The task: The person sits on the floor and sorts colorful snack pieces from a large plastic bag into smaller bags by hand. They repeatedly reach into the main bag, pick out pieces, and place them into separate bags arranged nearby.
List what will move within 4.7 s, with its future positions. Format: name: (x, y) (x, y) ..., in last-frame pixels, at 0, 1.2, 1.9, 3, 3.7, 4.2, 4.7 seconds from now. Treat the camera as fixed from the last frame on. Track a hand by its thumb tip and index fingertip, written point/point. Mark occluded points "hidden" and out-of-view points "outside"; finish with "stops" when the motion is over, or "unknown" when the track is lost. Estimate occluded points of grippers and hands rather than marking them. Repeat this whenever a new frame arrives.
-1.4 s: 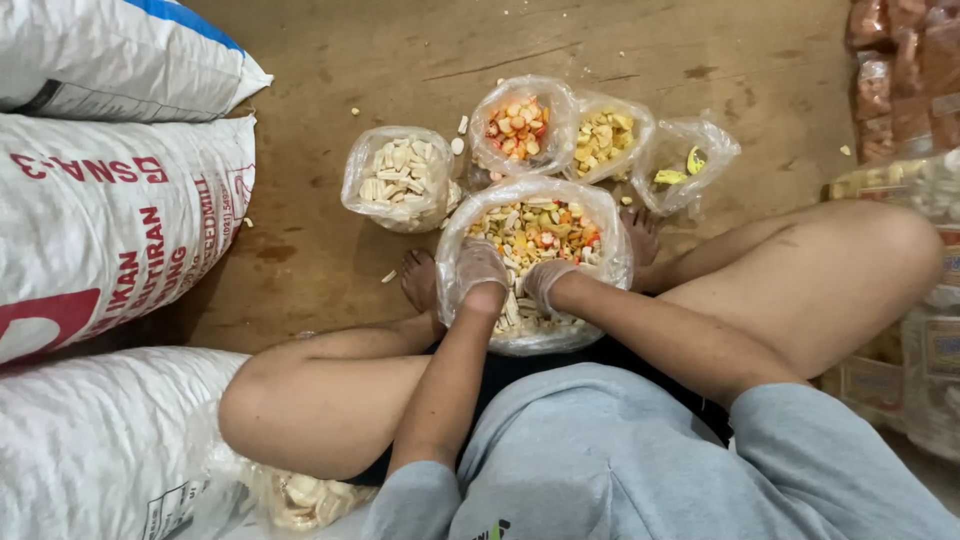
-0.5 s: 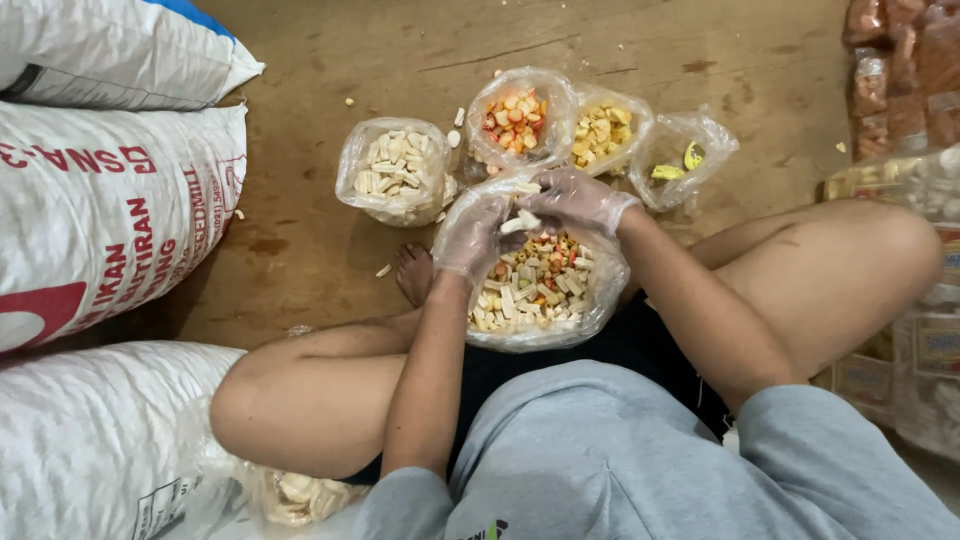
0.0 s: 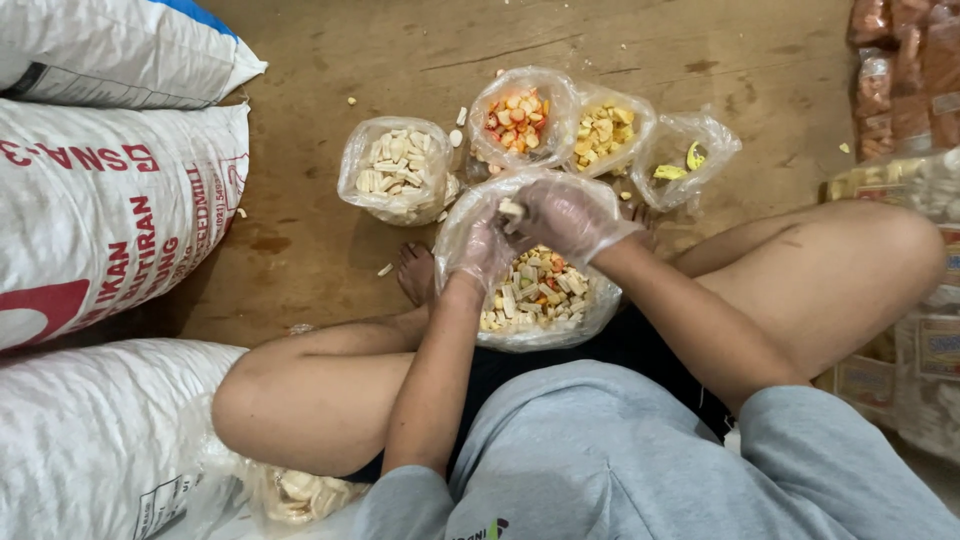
handful of white snack sticks: (510, 212) hidden hidden (501, 241) (422, 183) hidden hidden
left hand: (491, 185)/(511, 198) (515, 272)/(507, 282) (514, 291)/(506, 290) (517, 205)/(510, 205) (389, 174)/(388, 167) (464, 170)/(462, 169) (502, 258)/(498, 263)
right hand: (517, 237)/(523, 229) (530, 285)/(527, 275) (528, 245)/(512, 233) (513, 209)/(498, 193) (524, 195)/(509, 176) (501, 250)/(498, 242) (514, 241)/(513, 232)

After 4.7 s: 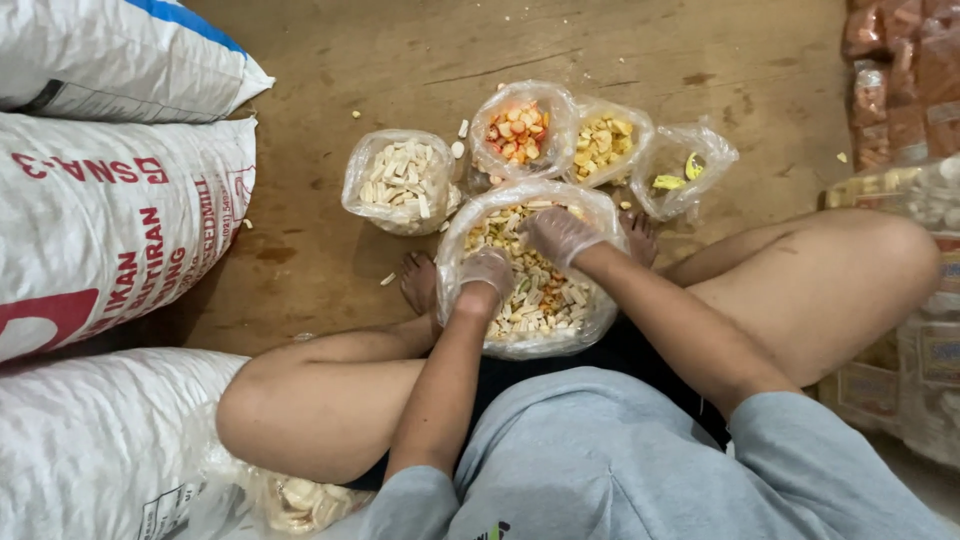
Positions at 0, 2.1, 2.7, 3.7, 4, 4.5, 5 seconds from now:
left hand: (506, 265)/(502, 270) (503, 265)/(495, 266) (424, 187)/(423, 164) (524, 232)/(515, 218) (533, 265)/(526, 249) (524, 257)/(520, 261) (547, 243)/(549, 228)
right hand: (518, 249)/(517, 239) (471, 219)/(473, 204) (526, 212)/(537, 232) (544, 163)/(554, 125) (532, 188)/(532, 166) (512, 245)/(499, 225) (553, 241)/(535, 209)

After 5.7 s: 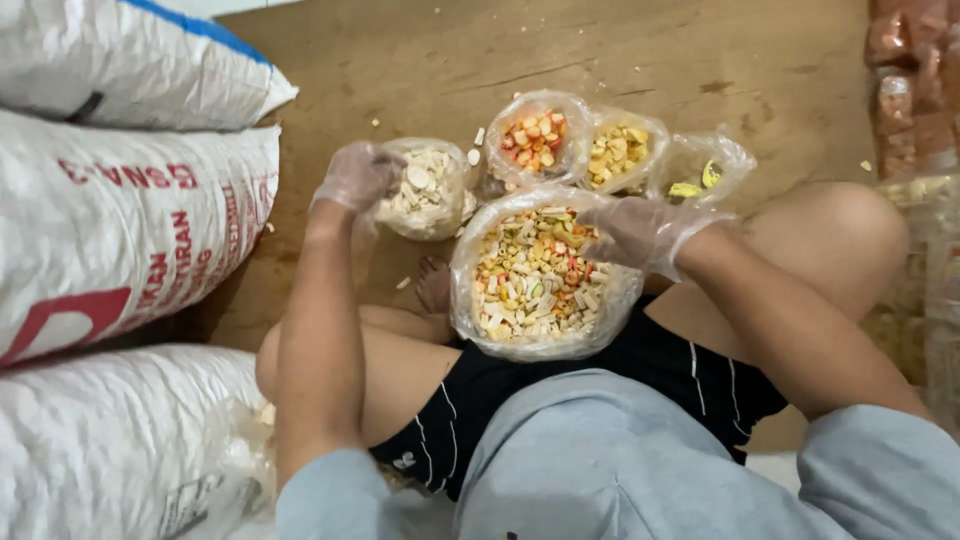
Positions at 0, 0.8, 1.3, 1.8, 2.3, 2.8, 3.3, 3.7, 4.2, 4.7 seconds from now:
left hand: (402, 186)/(409, 180) (496, 185)/(512, 172) (555, 154)/(576, 131) (557, 235)/(544, 242) (560, 277)/(554, 268) (553, 280)/(551, 271) (549, 275)/(546, 268) (545, 279)/(538, 275) (540, 301)/(541, 275) (553, 234)/(557, 244)
right hand: (584, 254)/(579, 224) (569, 241)/(586, 232) (576, 254)/(592, 230) (585, 248)/(596, 230) (578, 254)/(589, 239) (579, 260)/(587, 251) (579, 270)/(584, 251) (557, 245)/(557, 236) (614, 150)/(621, 112) (568, 241)/(576, 229)

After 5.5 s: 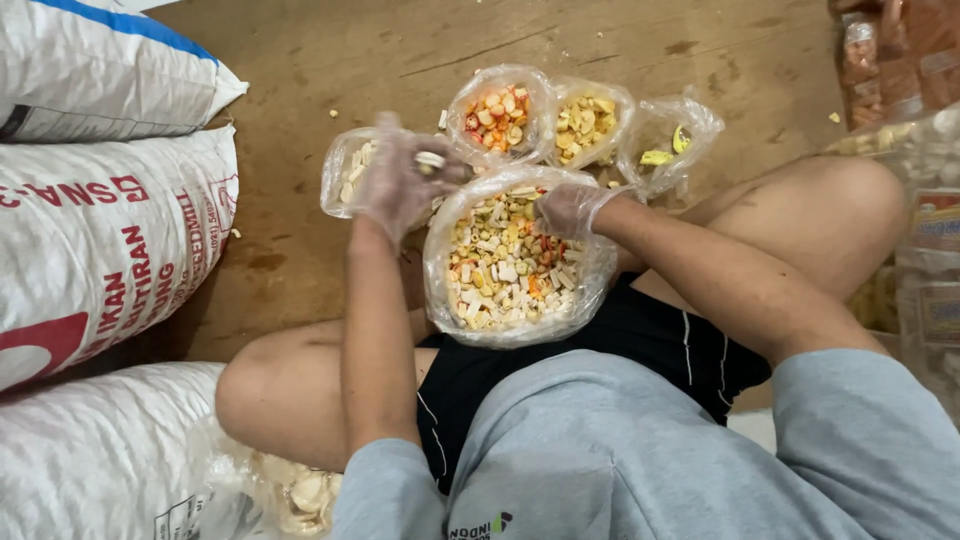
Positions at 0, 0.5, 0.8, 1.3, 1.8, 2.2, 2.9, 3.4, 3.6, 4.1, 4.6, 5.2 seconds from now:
handful of white snack pieces: (429, 160) (375, 162) hidden hidden hidden hidden hidden hidden hidden hidden hidden hidden
handful of white snack pieces: hidden hidden hidden hidden hidden hidden (499, 220) (469, 191) (480, 202) (482, 215) (483, 194) (497, 192)
yellow snack piece: hidden hidden hidden hidden hidden hidden hidden (513, 175) (510, 177) (548, 115) hidden hidden
left hand: (390, 117)/(453, 147) (335, 133)/(370, 143) (373, 169)/(357, 154) (483, 240)/(479, 246) (511, 275)/(509, 272) (505, 266)/(504, 269) (503, 214)/(510, 213) (459, 177)/(469, 190) (481, 192)/(492, 184) (485, 194)/(498, 192) (466, 169)/(447, 156) (519, 197)/(524, 171)
right hand: (534, 224)/(552, 222) (539, 229)/(550, 232) (545, 229)/(552, 229) (544, 253)/(546, 249) (554, 256)/(548, 249) (539, 257)/(537, 251) (513, 200)/(513, 202) (525, 170)/(504, 162) (525, 179)/(503, 167) (555, 112)/(540, 108) (571, 112)/(570, 84) (501, 217)/(499, 195)

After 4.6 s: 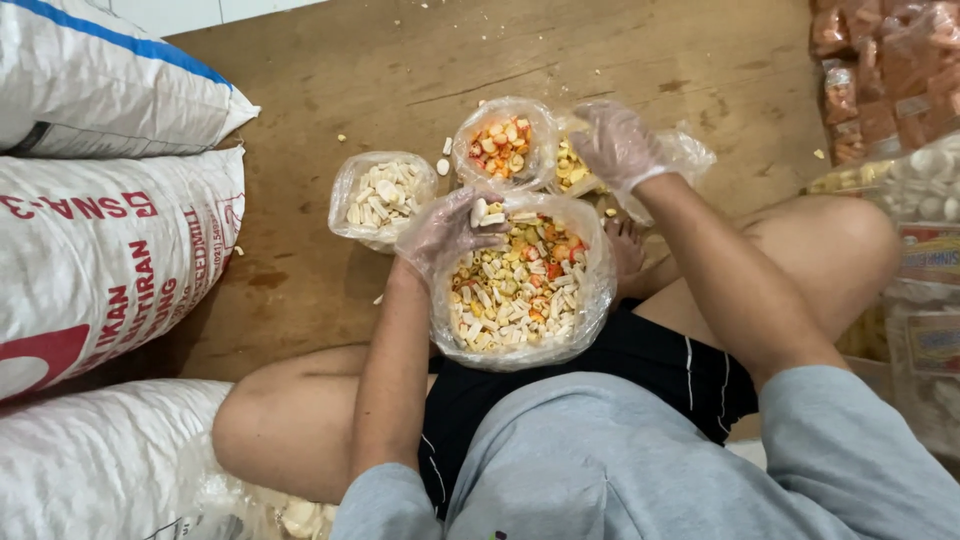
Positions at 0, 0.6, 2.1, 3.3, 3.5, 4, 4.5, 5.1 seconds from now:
handful of white snack pieces: (487, 213) (501, 211) (466, 183) hidden hidden hidden hidden hidden
orange snack piece: hidden hidden hidden hidden hidden (510, 235) (519, 211) (506, 229)
white snack stick: hidden hidden hidden hidden hidden hidden (532, 236) (510, 242)
left hand: (472, 189)/(453, 177) (522, 216)/(527, 192) (462, 182)/(475, 171) (508, 277)/(493, 279) (495, 272)/(489, 268) (504, 283)/(499, 285) (503, 288)/(496, 288) (505, 240)/(515, 248)
right hand: (572, 138)/(570, 113) (504, 236)/(502, 215) (583, 135)/(585, 109) (556, 269)/(546, 257) (570, 289)/(552, 269) (505, 258)/(493, 241) (523, 223)/(501, 221) (502, 221)/(496, 219)

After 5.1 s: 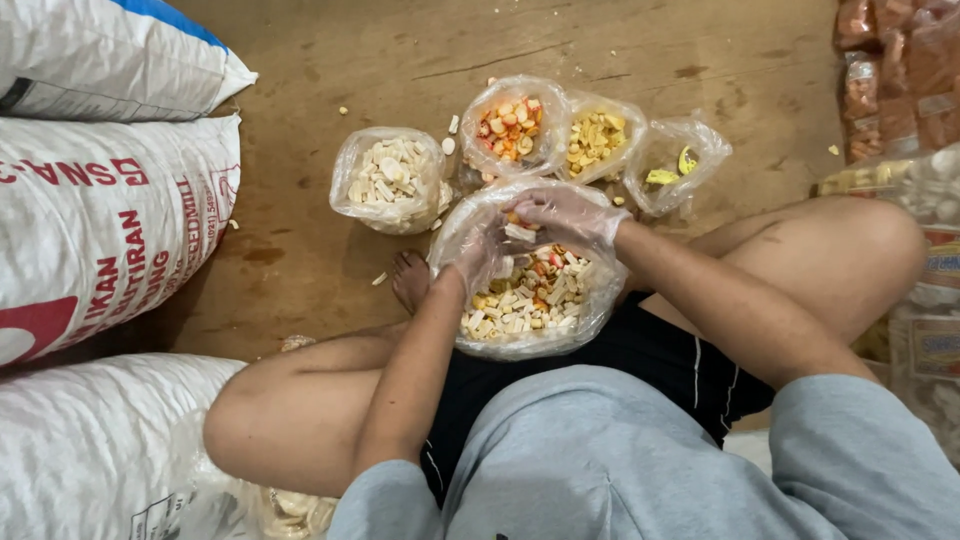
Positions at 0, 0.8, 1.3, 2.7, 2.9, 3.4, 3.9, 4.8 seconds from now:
white snack stick: (519, 233) (503, 237) (504, 239) (499, 233) (502, 238) (507, 222) hidden hidden
left hand: (512, 229)/(522, 237) (500, 206)/(507, 207) (518, 213)/(512, 209) (508, 205)/(513, 213) (517, 212)/(522, 221) (493, 182)/(527, 200) (479, 177)/(524, 185) (512, 275)/(506, 280)
right hand: (513, 210)/(505, 208) (525, 222)/(505, 200) (516, 225)/(508, 210) (510, 233)/(503, 214) (512, 229)/(512, 220) (597, 129)/(594, 100) (511, 228)/(504, 215) (501, 236)/(481, 213)

